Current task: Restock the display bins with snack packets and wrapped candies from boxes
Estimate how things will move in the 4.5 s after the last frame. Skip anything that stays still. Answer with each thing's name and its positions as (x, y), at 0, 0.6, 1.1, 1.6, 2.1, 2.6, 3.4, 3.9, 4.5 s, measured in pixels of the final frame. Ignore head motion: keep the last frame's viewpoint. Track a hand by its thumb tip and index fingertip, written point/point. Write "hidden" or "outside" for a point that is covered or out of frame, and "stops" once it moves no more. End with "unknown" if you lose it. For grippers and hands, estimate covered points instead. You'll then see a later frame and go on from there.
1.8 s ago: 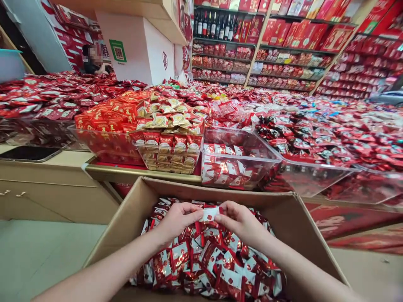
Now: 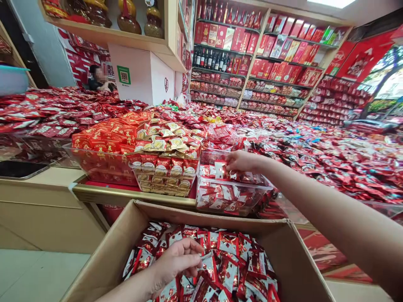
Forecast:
red and white candy packet: hidden hidden hidden hidden (211, 260) (213, 256) (205, 261) (238, 170) (235, 176)
left hand: (203, 258)/(202, 254) (203, 300)/(212, 285) outside outside (206, 252)/(205, 258) (206, 248)/(211, 242) (201, 239)/(204, 235) (199, 243)/(199, 246) (202, 266)/(202, 261)
right hand: (226, 170)/(226, 168) (223, 185)/(221, 178) (224, 177)/(224, 176) (235, 152)/(234, 152) (217, 259)/(219, 260) (218, 263)/(217, 263) (217, 266)/(220, 267) (245, 170)/(248, 171) (243, 182)/(243, 185)

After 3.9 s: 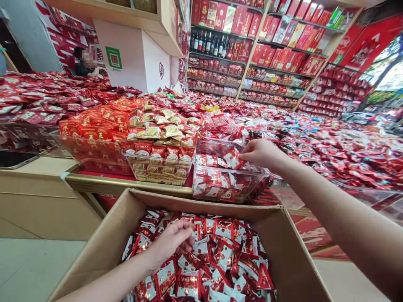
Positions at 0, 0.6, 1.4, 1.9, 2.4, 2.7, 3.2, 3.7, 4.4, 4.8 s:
red and white candy packet: hidden hidden hidden hidden (209, 251) (209, 248) (207, 246) (246, 167) (221, 162) hidden
left hand: (194, 228)/(194, 231) (197, 249)/(197, 245) (186, 273)/(189, 265) (185, 288)/(189, 277) (211, 263)/(211, 258) (210, 262)/(216, 246) (204, 255)/(207, 234) (189, 225)/(192, 222) (189, 237)/(193, 237) (189, 238)/(193, 239)
right hand: (240, 158)/(244, 159) (238, 170)/(239, 173) (228, 154)/(228, 156) (216, 298)/(211, 290) (211, 241)/(213, 241) (214, 236)/(217, 238) (209, 256)/(204, 234) (250, 174)/(247, 165) (221, 178)/(224, 175) (222, 179)/(224, 180)

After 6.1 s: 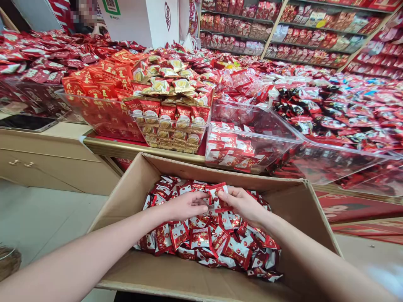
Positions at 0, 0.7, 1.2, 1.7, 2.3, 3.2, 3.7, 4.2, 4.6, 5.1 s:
red and white candy packet: (217, 195) (212, 202) (271, 129) (248, 126) hidden hidden hidden hidden hidden hidden
red and white candy packet: hidden hidden hidden hidden hidden hidden (200, 193) (208, 190) (207, 200) (269, 113)
left hand: (209, 210)/(213, 205) (211, 207)/(207, 211) (206, 204)/(209, 207) (202, 208)/(205, 209) (196, 198)/(200, 198) (193, 200)/(199, 189) (196, 198)/(200, 190) (206, 192)/(203, 183) (214, 215)/(215, 212) (208, 211)/(213, 204)
right hand: (220, 195)/(212, 197) (218, 201)/(214, 184) (293, 131)/(280, 120) (257, 134)/(252, 136) (250, 150)/(251, 150) (243, 137)/(248, 139) (244, 136)/(248, 137) (218, 192)/(216, 185) (209, 202)/(212, 201) (282, 123)/(275, 116)

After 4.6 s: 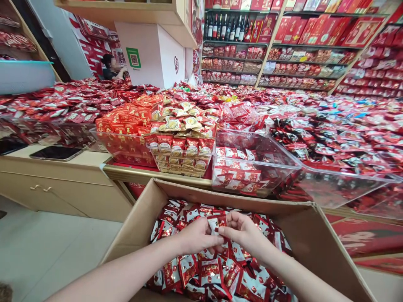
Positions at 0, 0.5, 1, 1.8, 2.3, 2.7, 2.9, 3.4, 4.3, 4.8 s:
red and white candy packet: (217, 225) (266, 148) (256, 152) hidden hidden hidden hidden hidden hidden hidden
left hand: (225, 242)/(226, 238) (219, 237)/(224, 229) (216, 235)/(219, 231) (215, 238)/(219, 235) (212, 237)/(216, 234) (211, 239)/(215, 236) (210, 240)/(214, 237) (201, 249)/(207, 241) (219, 239)/(220, 226) (224, 236)/(224, 219)
right hand: (220, 227)/(223, 226) (277, 157)/(271, 150) (274, 157)/(268, 160) unknown

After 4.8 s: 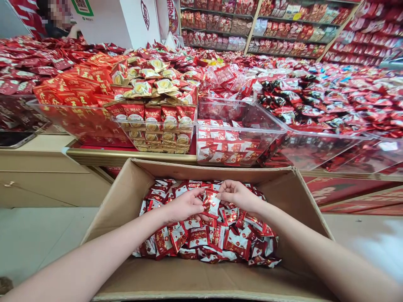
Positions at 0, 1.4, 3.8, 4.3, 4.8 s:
red and white candy packet: (211, 203) (240, 125) hidden hidden hidden
left hand: (209, 208)/(210, 193) (198, 207)/(202, 207) (187, 220)/(198, 206) (184, 217)/(194, 199) (197, 196)/(198, 194)
right hand: (217, 196)/(222, 194) (244, 122)/(245, 119) (229, 124)/(226, 122) (211, 220)/(202, 207) (220, 201)/(215, 201)

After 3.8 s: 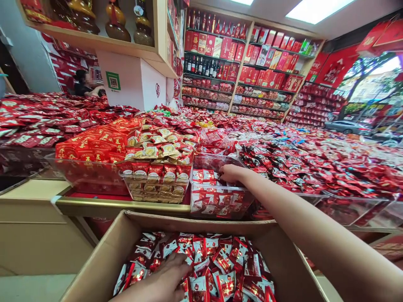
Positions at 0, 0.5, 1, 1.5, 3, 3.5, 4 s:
red and white candy packet: hidden hidden (189, 249) (199, 257) (196, 267) (200, 264) (200, 259)
left hand: (179, 297)/(193, 273) (175, 291)/(187, 262) (193, 259)/(193, 255) (193, 244)/(205, 260) (196, 258)/(195, 274) (196, 272)/(191, 282) (189, 245)/(197, 260)
right hand: (222, 177)/(220, 175) (208, 297)/(198, 275) (217, 265)/(212, 265) (211, 248)/(209, 254) (202, 265)/(202, 262) (205, 263)/(204, 262) (210, 258)/(205, 247)

